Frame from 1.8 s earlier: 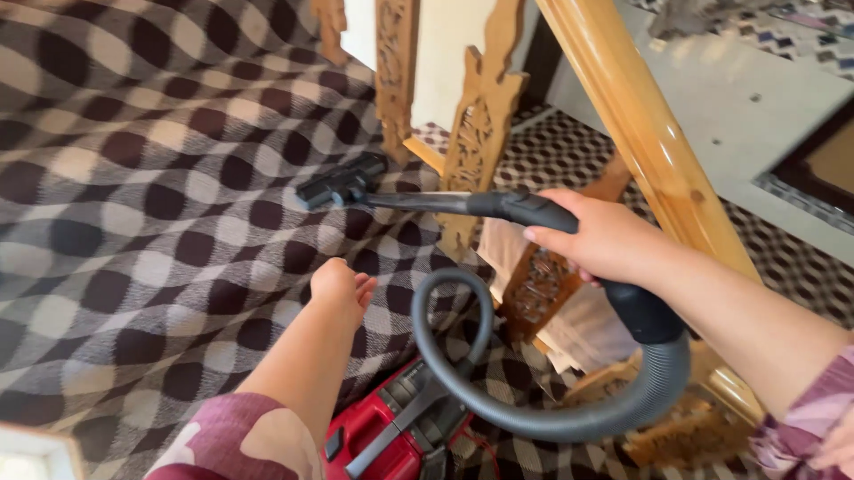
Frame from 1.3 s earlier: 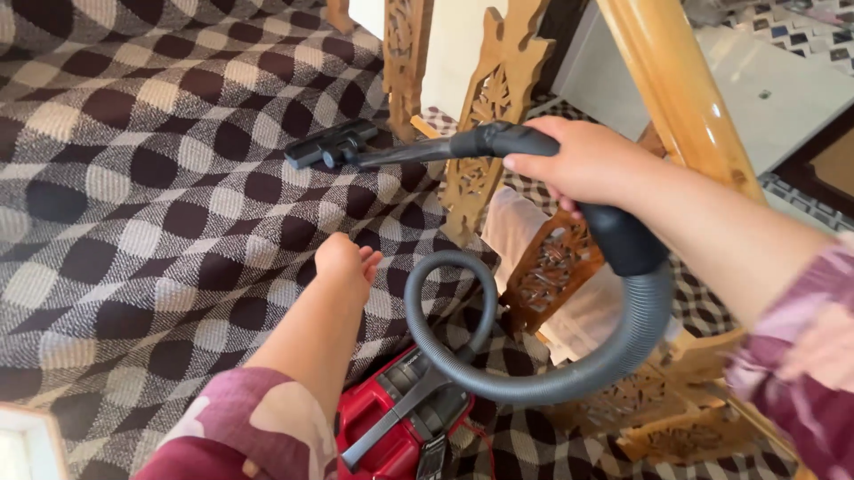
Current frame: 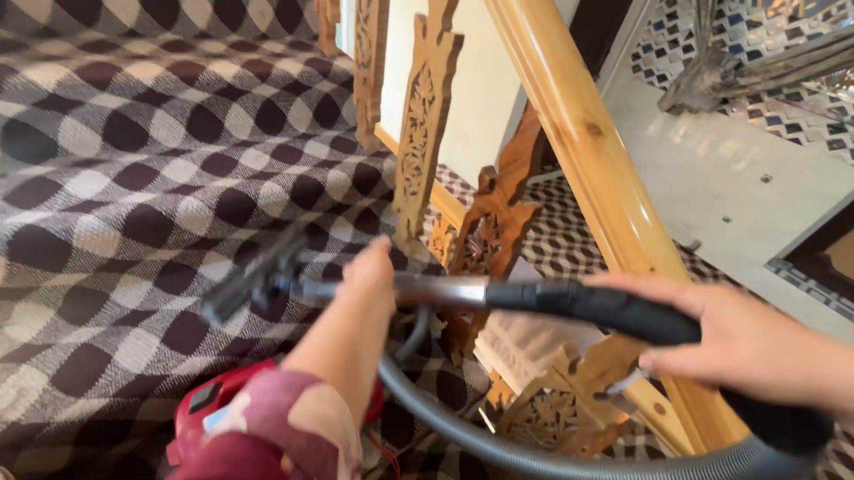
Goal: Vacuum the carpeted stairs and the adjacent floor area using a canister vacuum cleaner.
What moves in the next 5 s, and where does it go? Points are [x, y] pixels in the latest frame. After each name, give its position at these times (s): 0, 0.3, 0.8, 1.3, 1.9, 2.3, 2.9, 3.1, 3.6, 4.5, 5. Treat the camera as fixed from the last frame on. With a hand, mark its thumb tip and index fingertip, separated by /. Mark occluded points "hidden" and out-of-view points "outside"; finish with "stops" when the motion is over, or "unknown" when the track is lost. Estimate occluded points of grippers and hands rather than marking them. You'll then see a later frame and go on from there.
vacuum wand with floor head and hose: [460, 292] [362, 368] [143, 380] [153, 393] [182, 398] [307, 413] [261, 385] [323, 388] [234, 343] [299, 286] [322, 295]
left hand: [388, 241]/[361, 266] [322, 340]/[295, 363] [177, 358]/[187, 366] [145, 369]/[156, 372] [215, 339]/[238, 350] [343, 343]/[353, 341] [280, 306]/[290, 316] [344, 319]/[358, 329] [255, 352]/[268, 350] [220, 419]/[212, 394] [212, 408]/[213, 384]
right hand: [640, 364]/[600, 282] [533, 425]/[481, 349] [289, 443]/[261, 357] [309, 451]/[275, 355] [282, 446]/[304, 383] [421, 479]/[425, 427] [298, 438]/[329, 379] [408, 444]/[414, 401] [323, 375]/[345, 356] [403, 290]/[429, 296] [428, 311]/[450, 309]

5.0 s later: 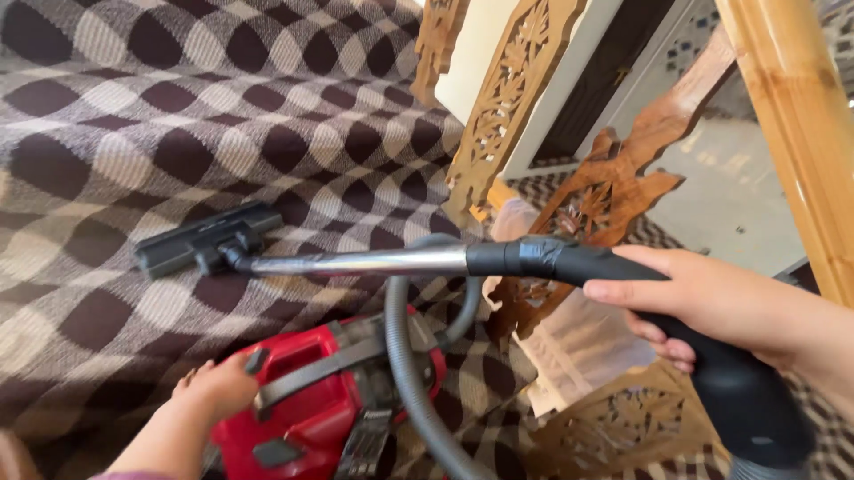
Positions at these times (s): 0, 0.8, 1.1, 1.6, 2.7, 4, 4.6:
vacuum wand with floor head and hose: [434, 260] [561, 355] [500, 324] [554, 316] [672, 319] [489, 286] [428, 286]
left hand: [246, 382]/[243, 355] [480, 317]/[470, 324] [411, 312]/[411, 311] [341, 251]/[351, 259] [573, 274]/[557, 285] [275, 290]/[276, 291] [22, 327]/[51, 334]
right hand: [591, 291]/[602, 291] [742, 417]/[719, 419] [617, 372]/[614, 384] [684, 358]/[691, 381] [806, 381]/[792, 381] [675, 359]/[638, 317] [621, 332]/[571, 290]

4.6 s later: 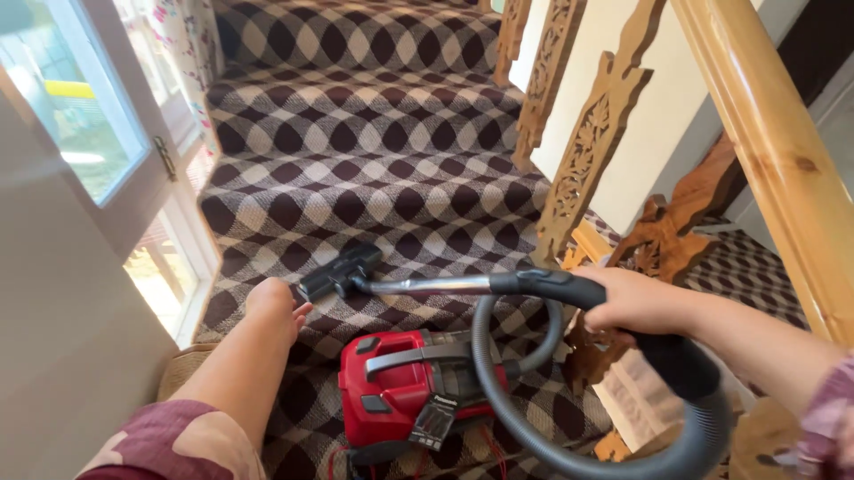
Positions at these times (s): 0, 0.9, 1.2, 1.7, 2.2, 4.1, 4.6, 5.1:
vacuum wand with floor head and hose: [470, 284] [433, 272] [461, 277] [490, 313] [490, 339] hidden hidden hidden
red vacuum canister: [416, 384] [416, 384] [416, 384] [418, 362] [418, 375] outside outside hidden
left hand: [275, 287]/[284, 294] [262, 310]/[273, 315] [339, 323]/[344, 334] [419, 372]/[411, 356] [418, 380]/[415, 375] outside outside outside
right hand: [592, 328]/[569, 301] [544, 296]/[529, 274] [579, 309]/[569, 286] [580, 359]/[583, 343] [576, 405]/[582, 377] unknown

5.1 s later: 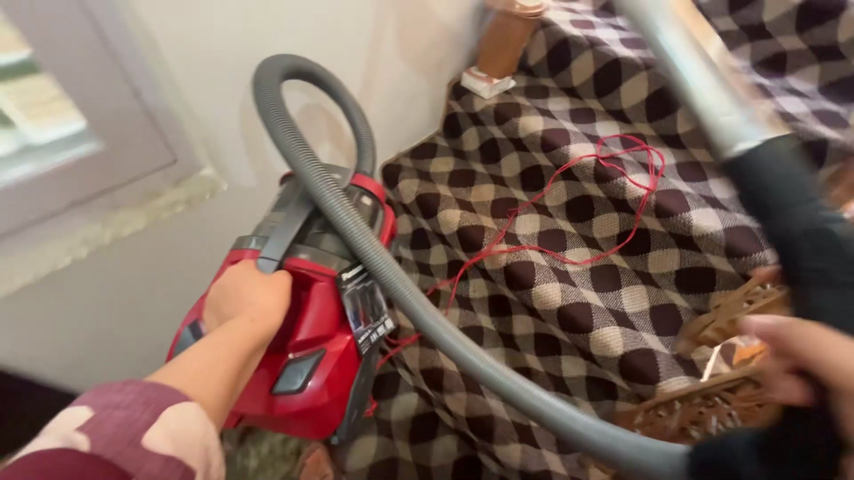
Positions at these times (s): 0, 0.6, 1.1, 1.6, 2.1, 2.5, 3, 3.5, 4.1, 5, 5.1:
vacuum wand with floor head and hose: hidden [397, 342] [428, 360] [432, 379] [436, 398] [496, 305] [630, 164] [610, 76] [628, 82] [612, 129] [592, 133]
red vacuum canister: [294, 313] outside outside outside outside outside hidden hidden hidden hidden hidden
left hand: [278, 271]/[263, 272] outside outside outside outside [496, 335]/[534, 339] [635, 217]/[608, 226] [595, 117]/[583, 133] [596, 105]/[575, 122] [568, 116]/[558, 125] [540, 114]/[535, 126]

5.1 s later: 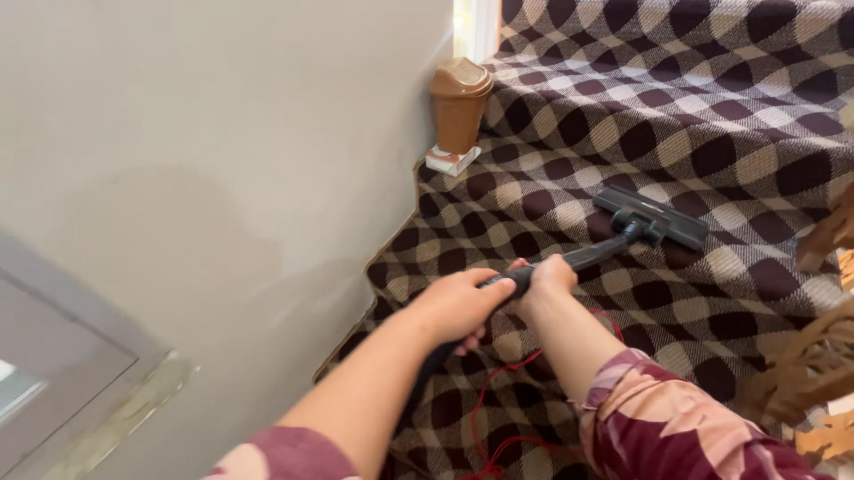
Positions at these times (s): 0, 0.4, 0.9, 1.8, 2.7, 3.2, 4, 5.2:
vacuum wand with floor head and hose: [574, 260] [547, 288] [587, 236] [470, 224] [464, 255] [559, 258] [637, 243] [687, 281]
left hand: [511, 283]/[509, 280] [482, 316]/[478, 309] [548, 252]/[543, 251] [414, 256]/[414, 256] [403, 300]/[407, 294] [534, 306]/[520, 281] [592, 245]/[568, 278] [499, 212]/[524, 249]
right hand: [558, 256]/[551, 265] [526, 291]/[504, 297] [580, 243]/[566, 251] [459, 234]/[465, 236] [454, 258]/[445, 268] [560, 252]/[551, 267] [615, 242]/[602, 267] [636, 321]/[694, 298]

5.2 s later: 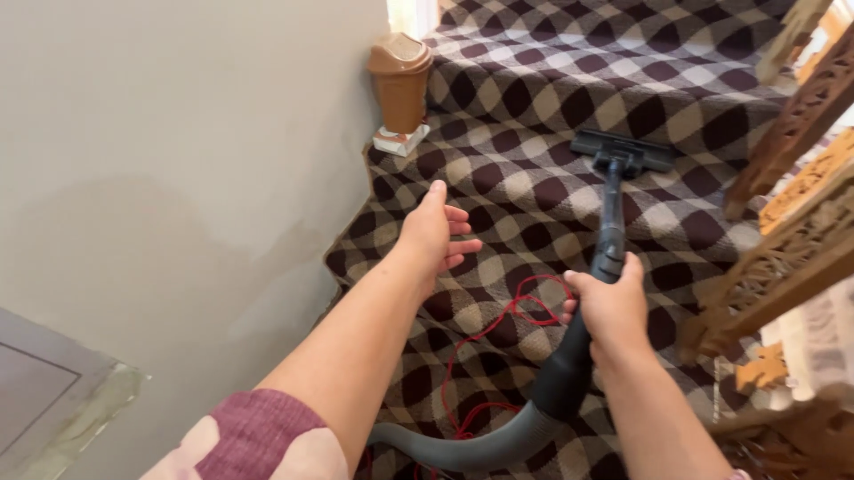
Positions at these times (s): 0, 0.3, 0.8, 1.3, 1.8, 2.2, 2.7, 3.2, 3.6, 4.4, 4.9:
vacuum wand with floor head and hose: [611, 233] [598, 222] [571, 201] [569, 219] [593, 262] [583, 269] [538, 360] [485, 426] [523, 406] [525, 416] [458, 408]
red power cord: [514, 313] [514, 313] [514, 313] [514, 313] [535, 319] [529, 427] outside stops
left hand: [434, 185]/[463, 218] [468, 171]/[493, 202] [514, 140]/[533, 175] [497, 258]/[505, 261] [511, 344]/[529, 335] outside [542, 310]/[553, 318] [523, 265]/[529, 280] [469, 220]/[480, 239] [432, 198]/[442, 213] [390, 196]/[400, 210]
right hand: [568, 275]/[620, 249] [556, 255]/[591, 238] [564, 247]/[613, 239] [564, 272]/[596, 282] [584, 333]/[621, 347] [573, 334]/[595, 352] [495, 466]/outside outside outside outside outside

